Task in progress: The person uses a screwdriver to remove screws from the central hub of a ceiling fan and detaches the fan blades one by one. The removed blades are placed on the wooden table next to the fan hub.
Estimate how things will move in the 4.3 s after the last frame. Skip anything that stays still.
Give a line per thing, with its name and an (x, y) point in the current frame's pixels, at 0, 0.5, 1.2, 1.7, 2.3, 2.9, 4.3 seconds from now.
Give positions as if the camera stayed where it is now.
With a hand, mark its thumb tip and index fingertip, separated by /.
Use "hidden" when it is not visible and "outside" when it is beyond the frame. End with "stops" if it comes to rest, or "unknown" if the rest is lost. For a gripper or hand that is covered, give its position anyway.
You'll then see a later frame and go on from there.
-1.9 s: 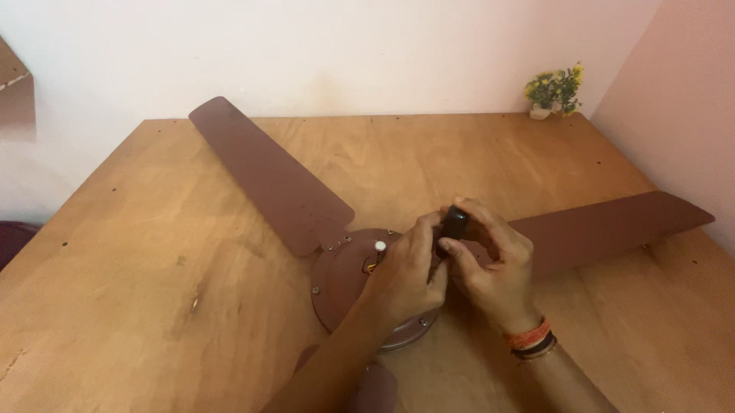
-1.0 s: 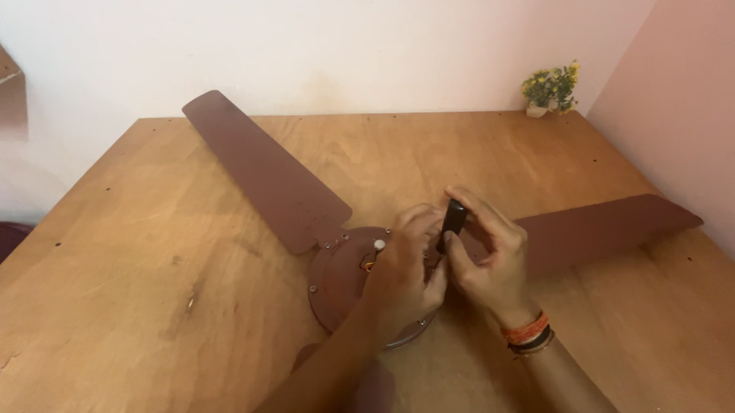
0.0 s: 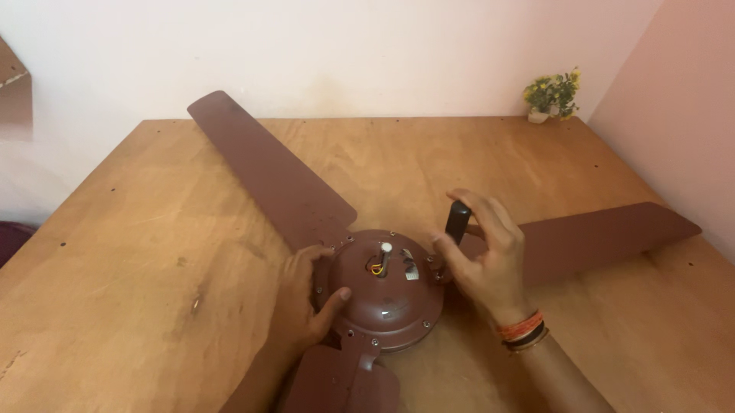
right hand: (437, 229)/(453, 188) (455, 231)/(459, 183) (445, 234)/(459, 195) (434, 241)/(452, 198) (440, 234)/(458, 189) stops

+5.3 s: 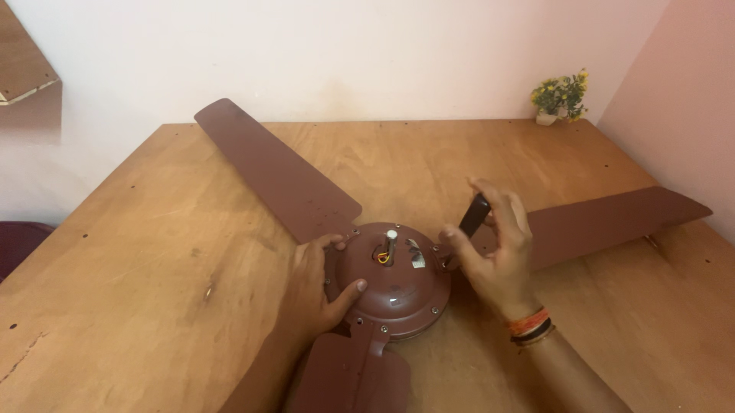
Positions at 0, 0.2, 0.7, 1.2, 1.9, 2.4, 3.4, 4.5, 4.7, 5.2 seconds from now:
black-handled screwdriver: (467, 226) (467, 223) (469, 222) (469, 222) (463, 224) (452, 228) (456, 227) (449, 233) (461, 227) (463, 223)
right hand: (447, 226)/(471, 179) (465, 227)/(476, 174) (470, 221)/(475, 171) (461, 230)/(482, 173) (457, 234)/(461, 182) (455, 229)/(457, 183) (451, 238)/(456, 184) (442, 187)/(439, 218) (469, 183)/(474, 212) (486, 186)/(466, 188)

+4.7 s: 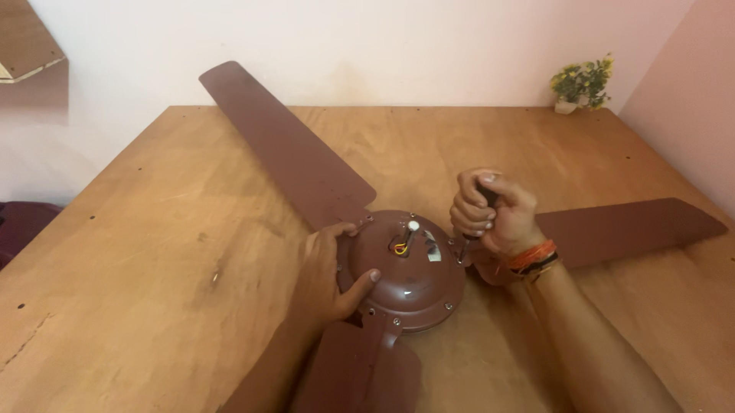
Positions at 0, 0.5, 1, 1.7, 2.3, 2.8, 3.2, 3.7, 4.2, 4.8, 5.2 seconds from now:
right hand: (489, 172)/(492, 203) (505, 176)/(485, 177) (471, 188)/(441, 209) (482, 168)/(468, 185) (467, 182)/(448, 190) (475, 200)/(461, 179) (464, 200)/(488, 199) (459, 176)/(483, 192) (495, 171)/(475, 190) (502, 162)/(476, 207) (508, 173)/(469, 199)

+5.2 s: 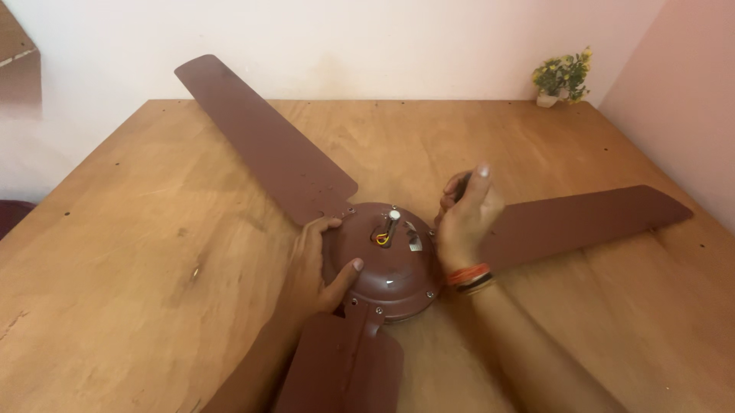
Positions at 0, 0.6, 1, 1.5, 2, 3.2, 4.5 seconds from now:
right hand: (488, 165)/(452, 192) (491, 154)/(479, 168) (491, 157)/(460, 171) (478, 160)/(460, 173) (473, 161)/(471, 170) (466, 158)/(468, 166) (480, 156)/(476, 163)

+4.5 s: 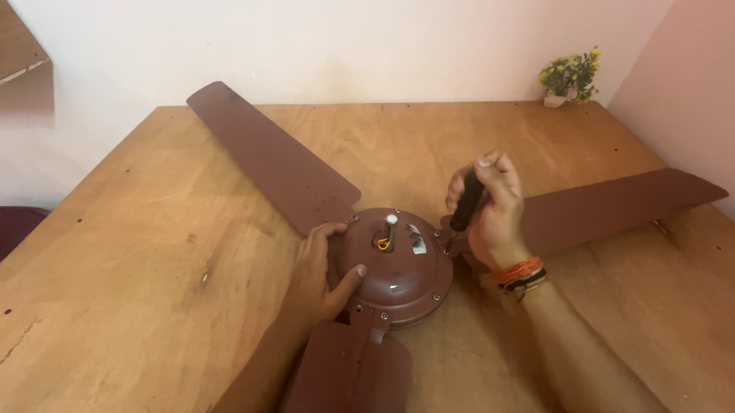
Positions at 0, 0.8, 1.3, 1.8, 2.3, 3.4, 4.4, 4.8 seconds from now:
black-handled screwdriver: (465, 208) (473, 208) (468, 215) (478, 215) (471, 205) (465, 206) (461, 204) (456, 204)
right hand: (484, 158)/(480, 165) (500, 158)/(477, 188) (481, 170)/(476, 205) (506, 162)/(491, 206) (498, 150)/(477, 175) (486, 159)/(471, 178) (481, 162)/(466, 176) (466, 160)/(449, 169)

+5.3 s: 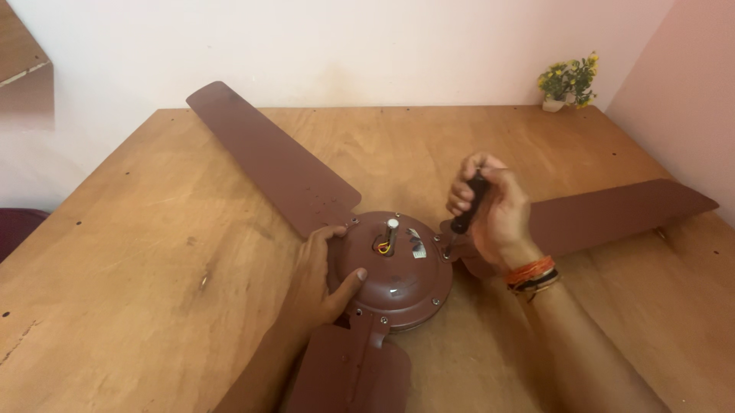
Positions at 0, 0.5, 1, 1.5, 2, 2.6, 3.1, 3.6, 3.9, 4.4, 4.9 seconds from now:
black-handled screwdriver: (466, 210) (472, 209) (457, 219) (478, 213) (464, 204) (454, 202) (461, 201) (464, 202) (460, 200) (466, 200) (470, 203)
right hand: (486, 164)/(475, 176) (492, 149)/(481, 175) (467, 165)/(447, 186) (510, 158)/(491, 191) (461, 187)/(473, 172) (454, 200)/(442, 161) (446, 202)/(455, 167) (461, 202)/(442, 152) (465, 203)/(442, 154) (455, 192)/(459, 160) (454, 192)/(444, 152)

